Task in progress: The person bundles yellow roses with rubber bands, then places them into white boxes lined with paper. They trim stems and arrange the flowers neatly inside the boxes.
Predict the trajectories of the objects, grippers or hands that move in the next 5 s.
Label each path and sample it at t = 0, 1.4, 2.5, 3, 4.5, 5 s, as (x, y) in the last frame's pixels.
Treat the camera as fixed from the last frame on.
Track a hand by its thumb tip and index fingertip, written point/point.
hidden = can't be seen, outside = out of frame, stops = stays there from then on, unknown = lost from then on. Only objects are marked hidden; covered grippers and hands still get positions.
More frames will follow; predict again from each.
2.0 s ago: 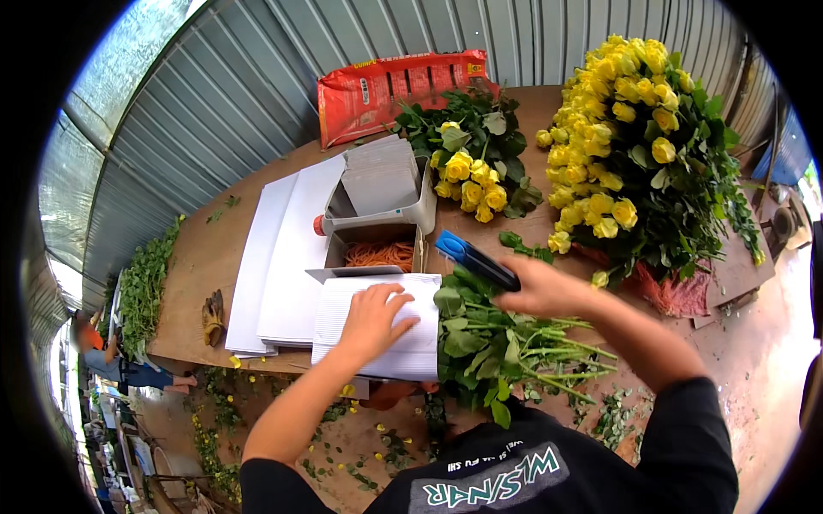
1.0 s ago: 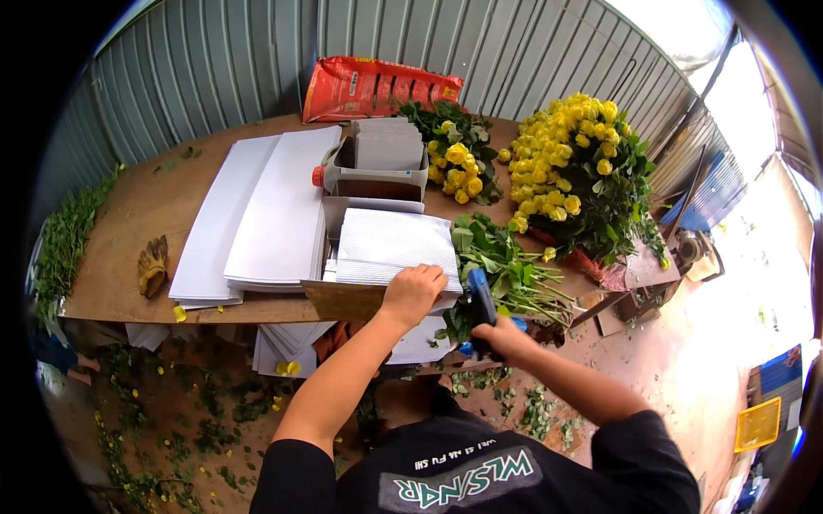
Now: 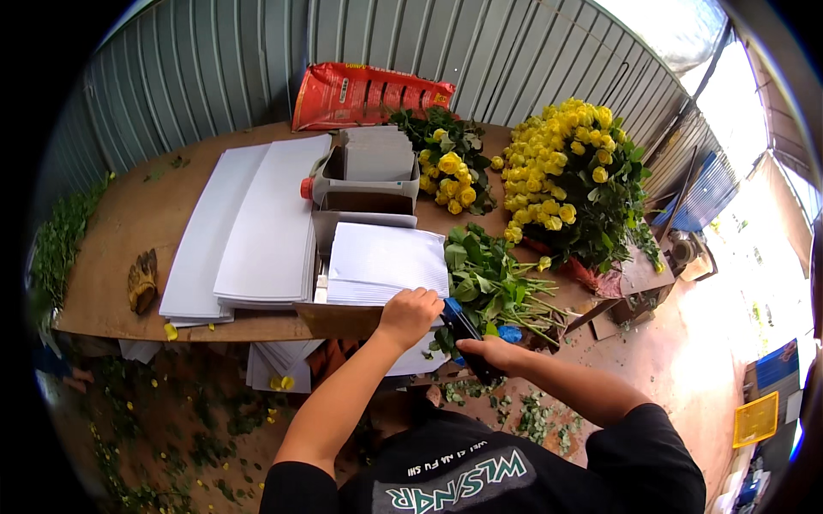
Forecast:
black and blue stapler: (468, 338) (452, 229) stops
rose bouquet wrapped in white corrugated paper: (445, 271) (430, 280) (456, 284) (471, 291) (447, 293) (442, 291)
orange rubber band: hidden hidden (556, 389) (515, 365) (496, 344) (497, 291)
left hand: (433, 310)/(430, 312) (430, 326)/(435, 321) (445, 343)/(463, 319) (502, 331)/(541, 286) (491, 334)/(504, 290) (491, 337)/(506, 286)
right hand: (458, 342)/(463, 361) (370, 218)/(368, 217) (564, 380)/(559, 385) (527, 361)/(519, 363) (508, 353)/(509, 349) (507, 267)/(513, 273)

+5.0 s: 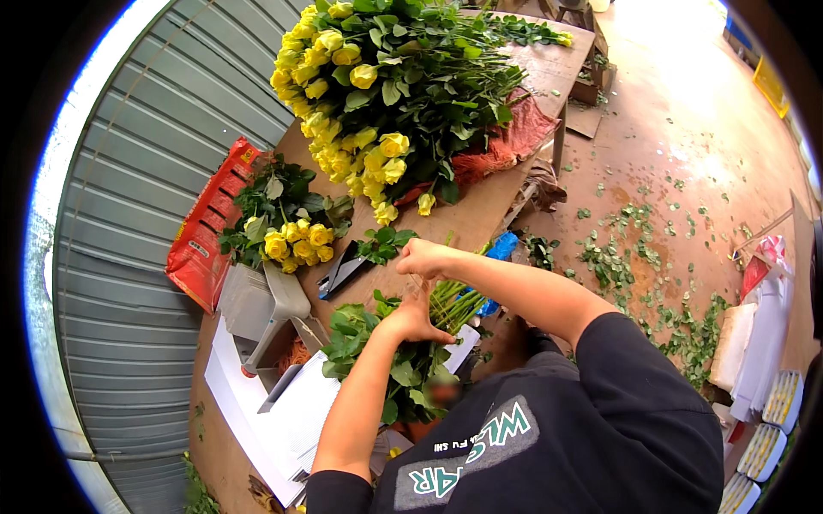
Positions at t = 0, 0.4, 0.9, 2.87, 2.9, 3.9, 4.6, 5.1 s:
rose bouquet wrapped in white corrugated paper: (373, 360) (361, 359) (338, 359) (346, 381) (349, 384) (358, 381) stops
orange rubber band: (422, 285) hidden hidden (423, 330) (422, 332) (428, 319) stops
left hand: (451, 343)/(424, 272) (442, 346)/(401, 281) (394, 345)/(374, 315) (409, 361)/(389, 331) (412, 361)/(392, 333) (432, 341)/(402, 327) stops
right hand: (399, 271)/(409, 267) (337, 253)/(347, 248) (389, 270)/(391, 264) (448, 354)/(448, 354) (447, 366)/(449, 365) (450, 277)/(455, 268) (429, 285)/(439, 266) (508, 265)/(519, 267)

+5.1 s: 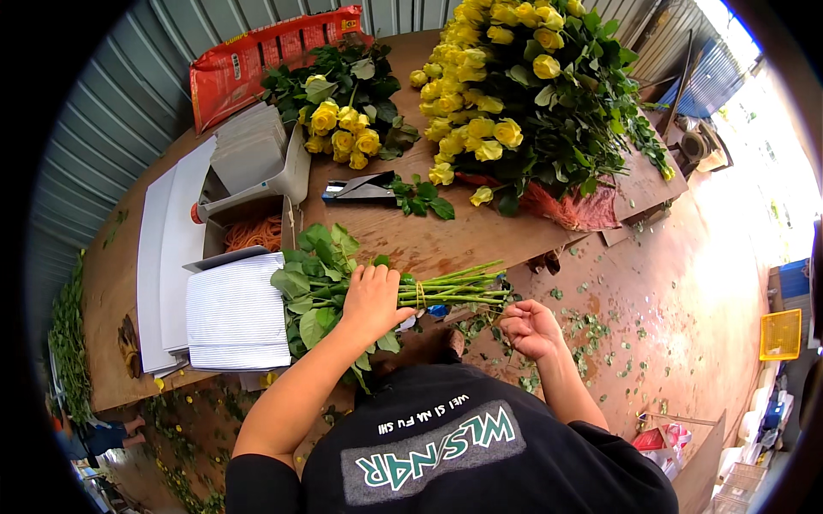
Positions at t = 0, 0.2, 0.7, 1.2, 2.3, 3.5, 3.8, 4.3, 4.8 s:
rose bouquet wrapped in white corrugated paper: (315, 302) (315, 302) (317, 303) (317, 303) (317, 295) (241, 314) (258, 208) (317, 432) outside
left hand: (411, 311)/(392, 282) (409, 313)/(393, 282) (432, 311)/(433, 279) (438, 300)/(436, 282) (442, 299)/(443, 276) (201, 342)/(189, 333) (208, 319)/(198, 313) (278, 401)/(315, 396) outside
right hand: (517, 301)/(524, 310) (507, 306)/(515, 315) (472, 325)/(484, 325) (490, 313)/(501, 309) (388, 361)/(381, 355) (191, 275)/(210, 273) (268, 43)/(293, 108) (314, 413)/(369, 388) outside

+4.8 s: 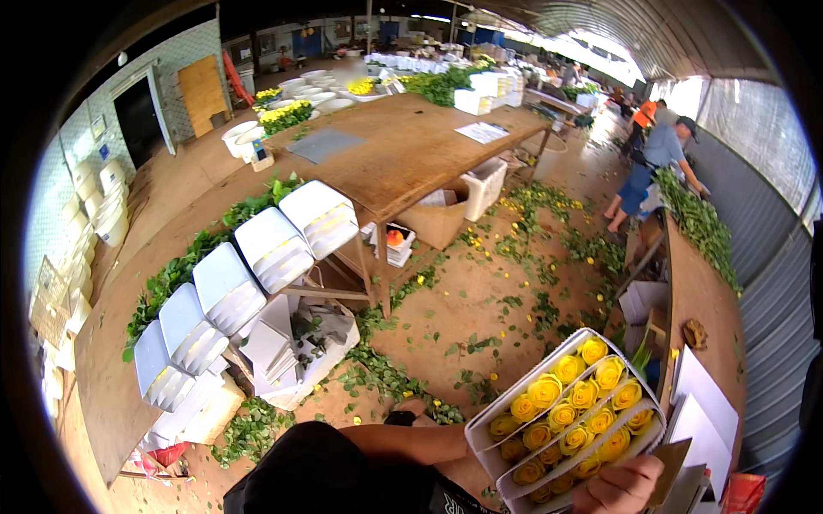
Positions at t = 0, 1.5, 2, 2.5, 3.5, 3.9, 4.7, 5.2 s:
rose bouquet wrapped in white corrugated paper: (566, 421) (343, 192) hidden hidden hidden hidden hidden hidden
small square white card: hidden hidden hidden hidden outside outside hidden (737, 499)
long white paper sheet: (705, 398) (705, 398) (705, 398) (705, 398) (705, 398) (697, 402) (736, 410) outside
left hand: (511, 409)/(532, 437) (335, 190)/(323, 181) (334, 176)/(322, 166) (615, 421)/(625, 412) (653, 392)/(674, 382) (655, 382)/(662, 384) (761, 385)/(761, 387) (729, 440)/(721, 444)
right hand: outside/(583, 495) (383, 227)/(394, 218) (466, 343)/(468, 340) (646, 494)/(655, 496) outside outside unknown

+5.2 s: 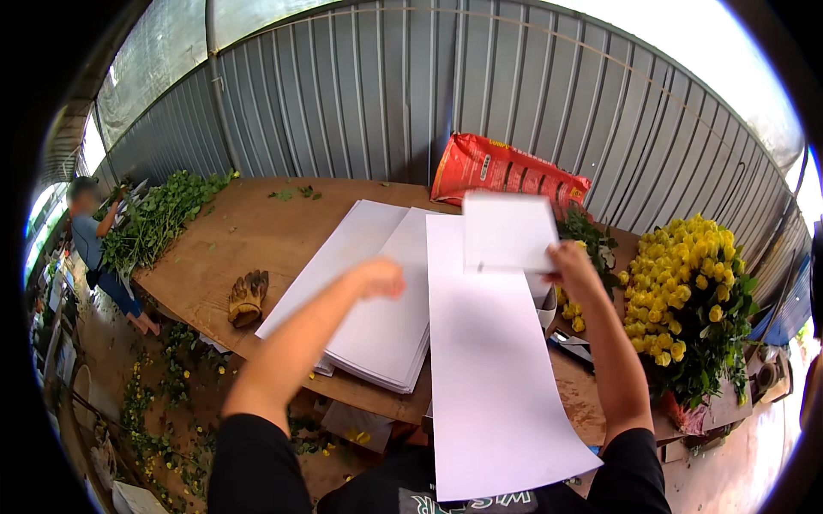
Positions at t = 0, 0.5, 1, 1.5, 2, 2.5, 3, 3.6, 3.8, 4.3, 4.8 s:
small square white card: (509, 233) (480, 318) (486, 313) (493, 362) (477, 382) (464, 398) stops
long white paper sheet: (491, 360) (496, 361) (501, 357) (527, 369) (513, 385) (488, 393) (479, 390) (471, 380) (484, 371) (495, 367) (495, 355)
left hand: (405, 268)/(409, 279) (458, 314)/(465, 320) (466, 307)/(472, 310) (487, 346)/(493, 327) (452, 404)/(444, 390) (450, 406)/(433, 398) (447, 408)/(440, 401) (449, 375)/(456, 351) (490, 341)/(504, 327) (497, 343)/(515, 323) (469, 422)/(490, 409)
right hand: (549, 243)/(547, 250) (511, 328)/(518, 332) (520, 329)/(528, 328) (575, 396)/(560, 388) (504, 415)/(500, 390) (471, 452)/(473, 441) (478, 449)/(482, 447) (457, 401)/(461, 412) (460, 401)/(461, 412) (651, 398)/(653, 387) (667, 382)/(673, 369)

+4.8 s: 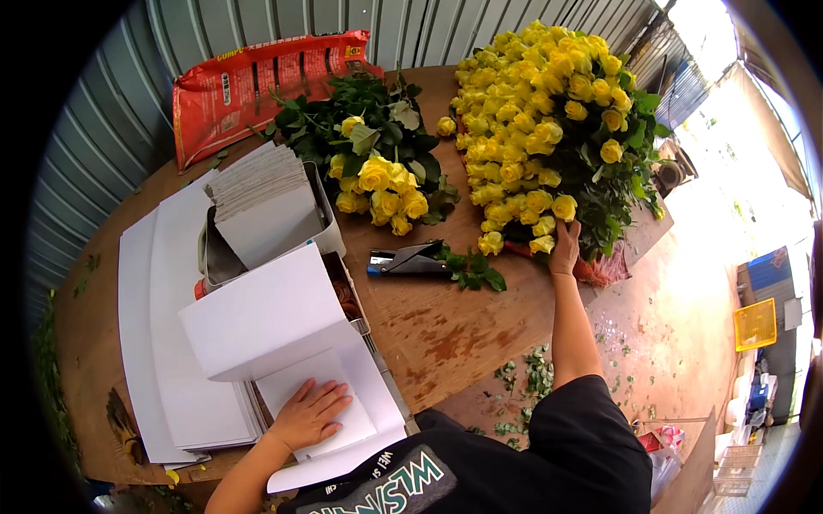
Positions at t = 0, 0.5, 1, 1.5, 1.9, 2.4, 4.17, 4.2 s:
pair of yellow roses with leafy stems: (557, 225) (630, 245) (421, 364) (355, 387) (343, 386) (341, 393) (351, 401) (351, 402)
left hand: (338, 426)/(347, 399) (343, 422)/(352, 397) (325, 385)/(330, 361) (312, 416)/(315, 381) (318, 408)/(315, 389) (316, 412)/(329, 411) (315, 441)/(312, 416) (308, 440)/(304, 417)
right hand: (556, 236)/(558, 219) (620, 241)/(625, 225) (417, 374)/(403, 350) (349, 398)/(352, 383) (338, 384)/(338, 377) (334, 384)/(334, 372) (351, 432)/(336, 404) (351, 433)/(336, 404)

